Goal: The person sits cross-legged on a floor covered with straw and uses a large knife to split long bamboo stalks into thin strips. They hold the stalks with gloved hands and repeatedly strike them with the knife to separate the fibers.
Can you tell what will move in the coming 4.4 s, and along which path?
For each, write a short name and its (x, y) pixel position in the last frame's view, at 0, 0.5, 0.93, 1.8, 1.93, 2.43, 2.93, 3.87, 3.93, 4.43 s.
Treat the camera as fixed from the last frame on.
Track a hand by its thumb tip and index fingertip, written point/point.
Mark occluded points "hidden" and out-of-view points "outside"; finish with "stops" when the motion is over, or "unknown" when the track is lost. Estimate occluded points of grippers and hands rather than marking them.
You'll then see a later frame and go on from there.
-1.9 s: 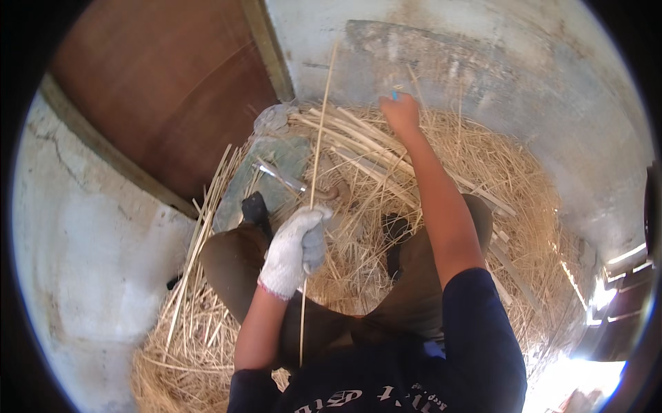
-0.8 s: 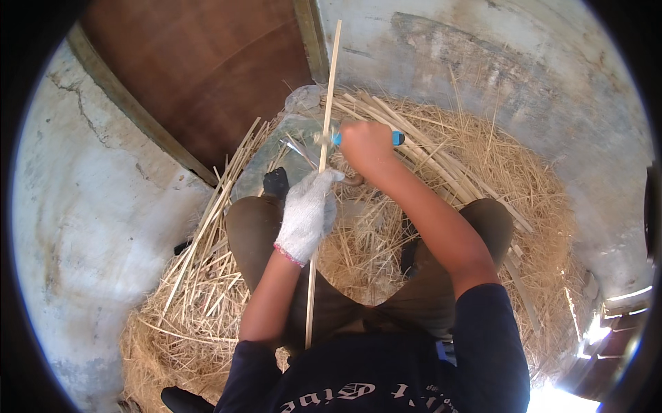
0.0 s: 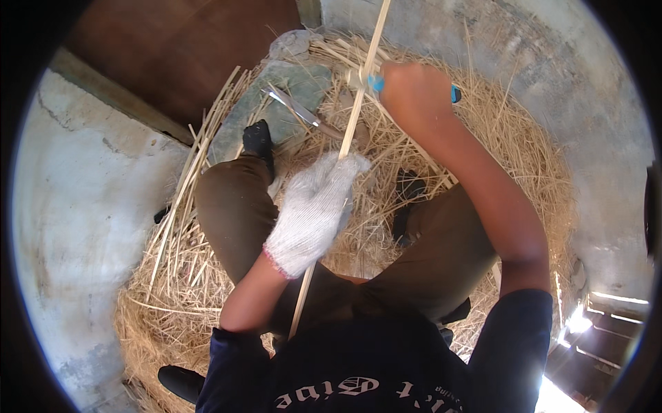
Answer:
long thin bamboo strip: (346, 142) (354, 151) (363, 150) (308, 141) (304, 138) (282, 137) (307, 134) (325, 133) (323, 131) (361, 127)
blue utility knife: (409, 88) (420, 92) (426, 91) (366, 126) (361, 124) (394, 78) (386, 86) (367, 97) (367, 94) (434, 57)
left hand: (356, 166)/(368, 172) (354, 184)/(363, 187) (356, 199)/(362, 198) (331, 145)/(331, 148) (324, 143)/(324, 152) (300, 143)/(302, 154) (322, 156)/(324, 150) (313, 155)/(332, 182) (314, 155)/(330, 183) (349, 169)/(369, 181)
right hand: (390, 84)/(394, 84) (402, 85)/(404, 87) (417, 83)/(421, 87) (347, 135)/(352, 131) (353, 125)/(359, 122) (390, 67)/(408, 75) (374, 86)/(387, 92) (357, 76)/(379, 90) (359, 74)/(379, 87) (427, 58)/(430, 59)

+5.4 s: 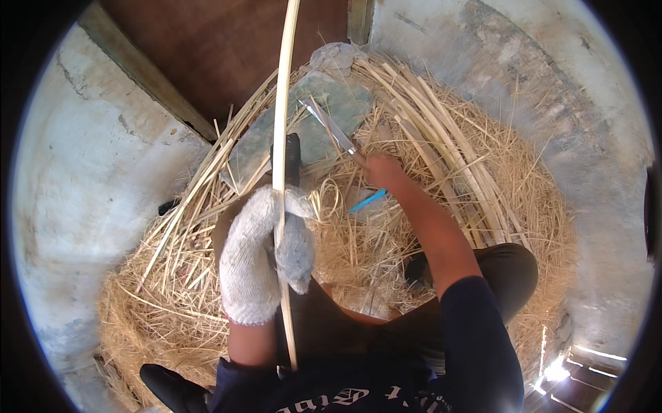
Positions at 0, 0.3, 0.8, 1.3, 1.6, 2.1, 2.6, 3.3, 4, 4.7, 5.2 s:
long thin bamboo strip: (279, 165) (313, 154) (420, 215) (388, 170) (418, 188) (415, 177) (366, 150) (388, 151) (345, 178) (334, 167) (313, 163)
machete with wooden handle: (339, 136) (342, 140) (471, 82) (625, 115) (633, 148) (442, 64) (343, 155) (350, 150) (347, 156) (375, 126) (374, 120)
left hand: (262, 197)/(303, 210) (290, 202)/(328, 217) (370, 300)/(381, 296) (377, 203)/(394, 209) (406, 207)/(427, 204) (402, 211)/(407, 227) (358, 193)/(363, 212) (379, 202)/(385, 217) (348, 199)/(355, 215) (335, 197)/(341, 210) (316, 194)/(323, 208)
right hand: (365, 177)/(371, 168) (365, 169)/(366, 162) (452, 93)/(453, 88) (564, 120)/(559, 126) (559, 119)/(552, 116) (479, 138)/(487, 140) (432, 173)/(439, 169) (438, 179)/(445, 174) (438, 180)/(442, 177) (454, 179)/(455, 172) (448, 172)/(451, 165)

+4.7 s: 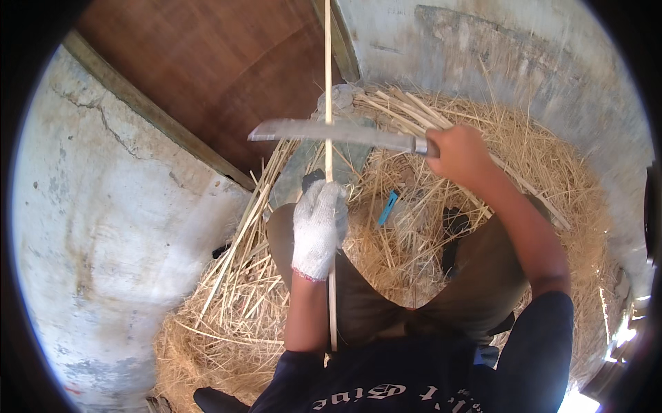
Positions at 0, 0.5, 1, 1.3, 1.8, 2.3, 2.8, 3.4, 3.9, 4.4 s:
long thin bamboo strip: (329, 165) (316, 167) (311, 169) (315, 169) (335, 170) (382, 175) (345, 173) (351, 181) (368, 168) (374, 169)
machete with wooden handle: (352, 134) (351, 131) (343, 154) (356, 137) (398, 76) (421, 108) (399, 105) (400, 146) (460, 53) (447, 76)
left hand: (335, 185)/(342, 194) (323, 187)/(330, 196) (322, 190)/(327, 194) (324, 194)/(328, 199) (337, 197)/(342, 204) (375, 225)/(376, 234) (348, 194)/(352, 210) (347, 198)/(351, 216) (355, 209)/(352, 229) (371, 212)/(373, 225)
right hand: (432, 156)/(432, 151) (426, 152)/(427, 147) (424, 159)/(424, 154) (434, 148)/(434, 143) (450, 115)/(454, 112) (472, 127)/(476, 122) (450, 131)/(455, 128) (458, 128)/(458, 124) (489, 101)/(493, 99) (485, 113)/(486, 109)

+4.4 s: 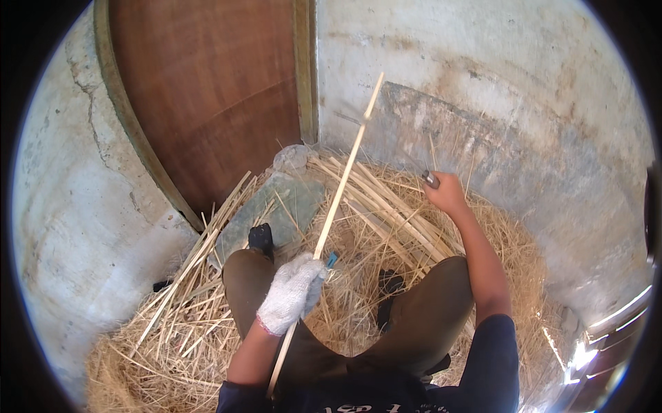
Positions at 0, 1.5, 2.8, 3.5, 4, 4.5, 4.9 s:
long thin bamboo strip: (326, 229) (337, 239) (331, 225) (307, 225) (300, 220) (312, 243) (308, 243)
machete with wooden handle: (398, 153) (421, 153) (427, 146) (315, 203) (304, 226) (305, 232) (325, 200)
left hand: (320, 265)/(321, 276) (327, 273)/(325, 284) (323, 265)/(323, 277) (314, 251)/(317, 254) (306, 250)/(308, 252) (313, 260)/(307, 264) (308, 260)/(303, 264)
right hand: (427, 186)/(428, 183) (437, 189)/(440, 187) (428, 184)/(432, 192) (381, 214)/(385, 210) (369, 230)/(370, 223) (368, 236)/(370, 232) (373, 224)/(374, 222)

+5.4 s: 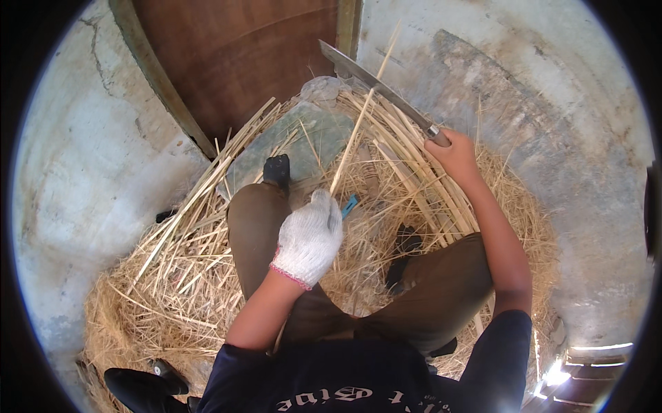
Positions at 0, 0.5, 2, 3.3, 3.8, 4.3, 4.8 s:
long thin bamboo strip: (336, 181) (343, 186) (327, 178) (384, 203) (329, 184) (323, 177) (322, 175)
machete with wooden handle: (395, 99) (421, 98) (370, 126) (468, 72) (381, 113) (370, 111) (359, 120)
left hand: (335, 205)/(325, 209) (340, 207)/(331, 212) (328, 201)/(321, 208) (366, 236)/(358, 235) (328, 207)/(323, 212) (321, 197)/(316, 202) (323, 196)/(316, 201)
right hand: (426, 145)/(437, 148) (430, 148)/(438, 152) (418, 172)/(425, 172) (441, 106)/(445, 117) (417, 163)/(427, 168) (407, 173)/(416, 178) (403, 178)/(408, 178)

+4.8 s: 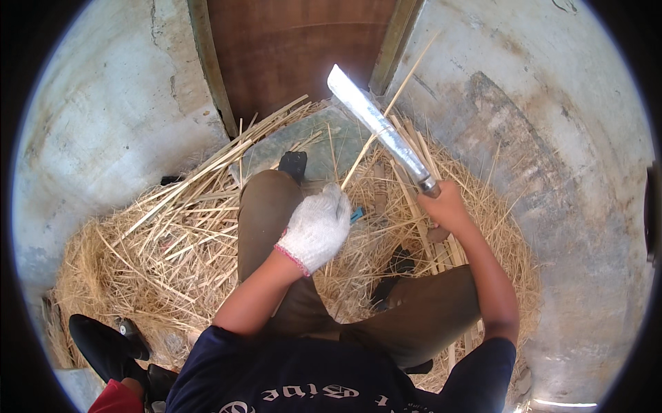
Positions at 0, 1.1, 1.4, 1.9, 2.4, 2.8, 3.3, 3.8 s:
long thin bamboo strip: (348, 179) (352, 180) (353, 177) (349, 178) (346, 176) (345, 174) (348, 172) (404, 187)
machete with wooden handle: (391, 138) (383, 152) (373, 163) (392, 140) (403, 131) (376, 153) (390, 137) (439, 122)
left hand: (344, 199)/(335, 202) (348, 196)/(339, 201) (350, 196)/(340, 201) (346, 195)/(338, 202) (344, 194)/(335, 201) (342, 194)/(333, 201) (345, 193)/(336, 198) (377, 214)/(367, 213)
right hand: (417, 202)/(422, 203) (415, 210)/(423, 213) (416, 212)/(423, 215) (420, 205)/(425, 210) (420, 204)/(427, 210) (416, 207)/(422, 210) (416, 202)/(422, 205) (415, 160)/(414, 170)

